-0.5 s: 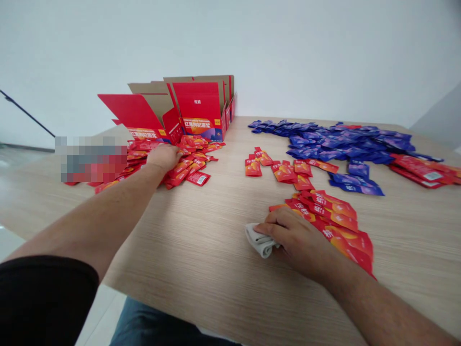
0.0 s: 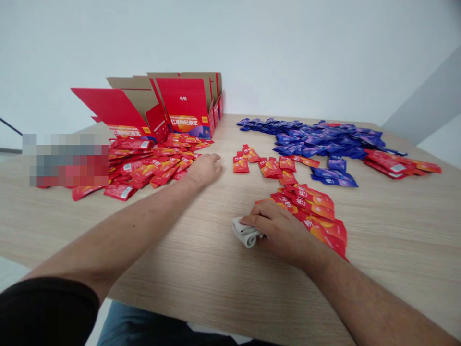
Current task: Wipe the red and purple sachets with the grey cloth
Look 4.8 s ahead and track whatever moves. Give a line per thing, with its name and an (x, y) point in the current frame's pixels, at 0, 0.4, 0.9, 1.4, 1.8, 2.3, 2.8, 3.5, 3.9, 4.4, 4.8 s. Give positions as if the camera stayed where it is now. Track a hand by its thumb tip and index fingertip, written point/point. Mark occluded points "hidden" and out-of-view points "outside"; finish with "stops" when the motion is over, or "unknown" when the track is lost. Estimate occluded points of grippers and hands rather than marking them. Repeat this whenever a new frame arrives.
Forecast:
folded grey cloth: (246, 233) (247, 228) (251, 219) (259, 204) (258, 210) (244, 235) (262, 217) (250, 226) (249, 227) (256, 218) (242, 258)
red sachet: (241, 163) (242, 161) (238, 177) (255, 216) (254, 204) (253, 199) (244, 197) (250, 232) (247, 230) (251, 232) (236, 205)
left hand: (221, 164)/(218, 158) (244, 166)/(234, 155) (242, 184)/(242, 176) (251, 194)/(263, 197) (249, 194)/(262, 196) (248, 192)/(264, 195) (253, 197)/(253, 190) (252, 204)/(256, 201) (253, 204)/(258, 202) (257, 206)/(260, 205) (233, 183)/(237, 181)
right hand: (254, 231)/(240, 222) (253, 229)/(241, 219) (257, 221)/(246, 209) (265, 209)/(253, 199) (265, 208)/(255, 199) (251, 231)/(240, 227) (262, 218)/(253, 208) (256, 224)/(245, 219) (253, 227)/(244, 225) (259, 215)/(249, 209) (252, 251)/(237, 251)

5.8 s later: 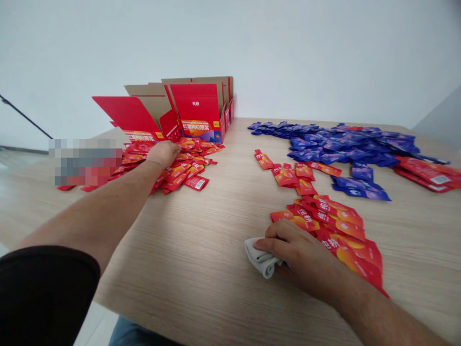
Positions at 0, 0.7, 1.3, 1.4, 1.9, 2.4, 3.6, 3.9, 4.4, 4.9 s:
folded grey cloth: (261, 257) (260, 254) (259, 255) (259, 255) (261, 252) (287, 217) (290, 228) (289, 215) (266, 243) (265, 248)
red sachet: (264, 161) (266, 160) (258, 173) (255, 184) (248, 207) (268, 227) (263, 225) (270, 233) (267, 215) (263, 216)
right hand: (273, 256)/(254, 247) (267, 254)/(253, 243) (266, 254)/(253, 244) (266, 254)/(253, 245) (267, 250)/(254, 242) (288, 221)/(281, 205) (287, 233)/(281, 216) (293, 216)/(285, 201) (271, 240)/(259, 233) (277, 243)/(263, 239)

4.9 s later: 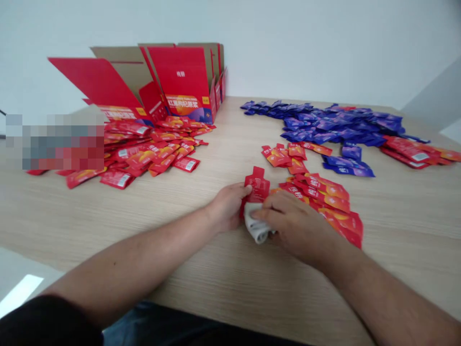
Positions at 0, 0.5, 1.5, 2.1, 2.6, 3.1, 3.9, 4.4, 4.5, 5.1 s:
folded grey cloth: (256, 223) (257, 228) (254, 226) (254, 221) (257, 220) (289, 210) (280, 242) (250, 226) (251, 236) (261, 211)
red sachet: (255, 192) (210, 138) hidden hidden hidden hidden hidden hidden hidden hidden
red sachet: (275, 156) (275, 156) (275, 156) (281, 157) (266, 155) (268, 175) (249, 199) (250, 199) (248, 201) (254, 212)
left hand: (257, 191)/(264, 188) (208, 138)/(211, 145) (224, 152)/(228, 147) (273, 166)/(280, 159) (257, 158)/(257, 159) (244, 190)/(250, 190) (243, 176)/(260, 175) (245, 180)/(261, 183) (243, 179)/(261, 180) (250, 182)/(269, 190)
right hand: (269, 218)/(255, 214) (268, 225)/(251, 217) (263, 226)/(248, 216) (261, 222)/(249, 212) (263, 221)/(251, 213) (299, 199)/(278, 199) (273, 240)/(270, 232) (259, 224)/(246, 216) (256, 234)/(244, 229) (266, 215)/(255, 205)

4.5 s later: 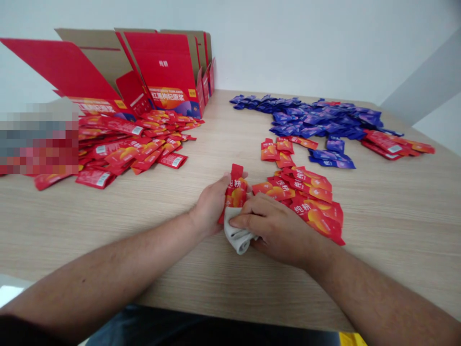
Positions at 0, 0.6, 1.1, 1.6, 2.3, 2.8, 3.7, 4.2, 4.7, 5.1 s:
folded grey cloth: (238, 231) (247, 206) (268, 194) (244, 210) (243, 219) (245, 219) (241, 225) (249, 209) (291, 171) (280, 178)
red sachet: (234, 196) (240, 207) (241, 199) (242, 200) (237, 201) (185, 143) (128, 122) (113, 176) (113, 176) (115, 195)
left hand: (230, 174)/(248, 175) (237, 177)/(256, 185) (243, 184)/(249, 180) (243, 185)/(245, 184) (241, 188)/(241, 185) (184, 135)/(185, 133) (132, 119)/(135, 118) (232, 174)/(234, 172) (221, 197)/(224, 188) (138, 201)/(134, 187)
right hand: (243, 229)/(231, 225) (253, 210)/(241, 200) (264, 196)/(258, 182) (250, 210)/(240, 205) (250, 217)/(238, 213) (254, 218)/(239, 209) (253, 223)/(236, 215) (257, 208)/(245, 198) (283, 170)/(283, 161) (274, 178)/(272, 168)

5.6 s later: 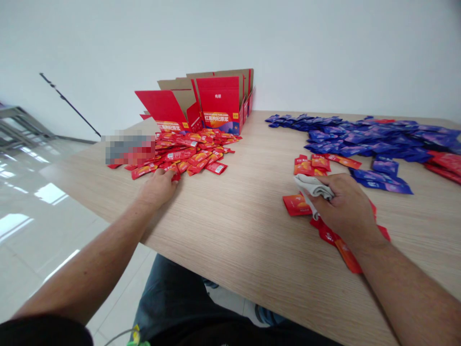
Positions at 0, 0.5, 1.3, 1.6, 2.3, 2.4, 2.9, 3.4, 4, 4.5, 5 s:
folded grey cloth: (313, 189) (318, 184) (334, 176) (321, 184) (276, 214) (292, 200) (271, 222) (306, 186) (289, 210) (298, 196) (277, 225)
red sachet: (299, 205) (299, 205) (293, 202) (280, 197) (279, 190) (281, 197) (278, 194) (285, 205) (278, 196) (283, 214) (278, 201)
left hand: (176, 181)/(175, 176) (190, 176)/(188, 171) (291, 211)/(288, 197) (280, 204)/(281, 194) (272, 185)/(289, 190) (276, 186)/(291, 192) (274, 188)/(291, 196) (284, 192)/(297, 199) (279, 191)/(290, 193) (283, 193)/(289, 196) (277, 191)/(288, 194)
right hand: (307, 190)/(305, 181) (313, 184)/(312, 177) (329, 175)/(331, 167) (315, 186)/(314, 176) (281, 215)/(272, 207) (294, 202)/(287, 191) (278, 220)/(269, 212) (309, 190)/(302, 179) (288, 214)/(282, 201) (299, 199)/(291, 187) (282, 224)/(272, 218)

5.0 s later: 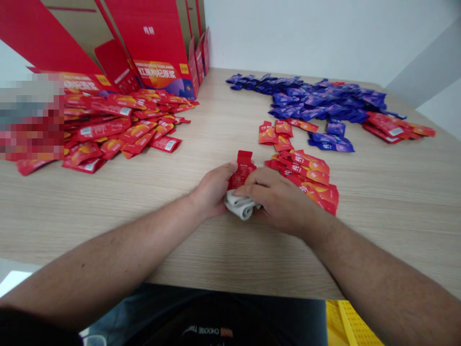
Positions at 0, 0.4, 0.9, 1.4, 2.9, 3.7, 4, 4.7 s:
folded grey cloth: (241, 205) (262, 166) (238, 212) (260, 171) (248, 196) (303, 139) (309, 136) (299, 140)
red sachet: (242, 177) (245, 192) (240, 179) (245, 194) (105, 111) hidden hidden hidden
left hand: (240, 166)/(252, 168) (244, 169)/(255, 174) (237, 165)/(253, 167) (246, 169)/(257, 172) (116, 129)/(113, 120) (228, 169)/(229, 158) (282, 188)/(273, 189) (292, 202)/(284, 204)
right hand: (246, 203)/(235, 199) (264, 165)/(259, 154) (243, 207)/(232, 204) (263, 173)/(254, 164) (253, 195)/(242, 187) (297, 137)/(299, 128) (304, 132)/(306, 126) (295, 136)/(298, 130)

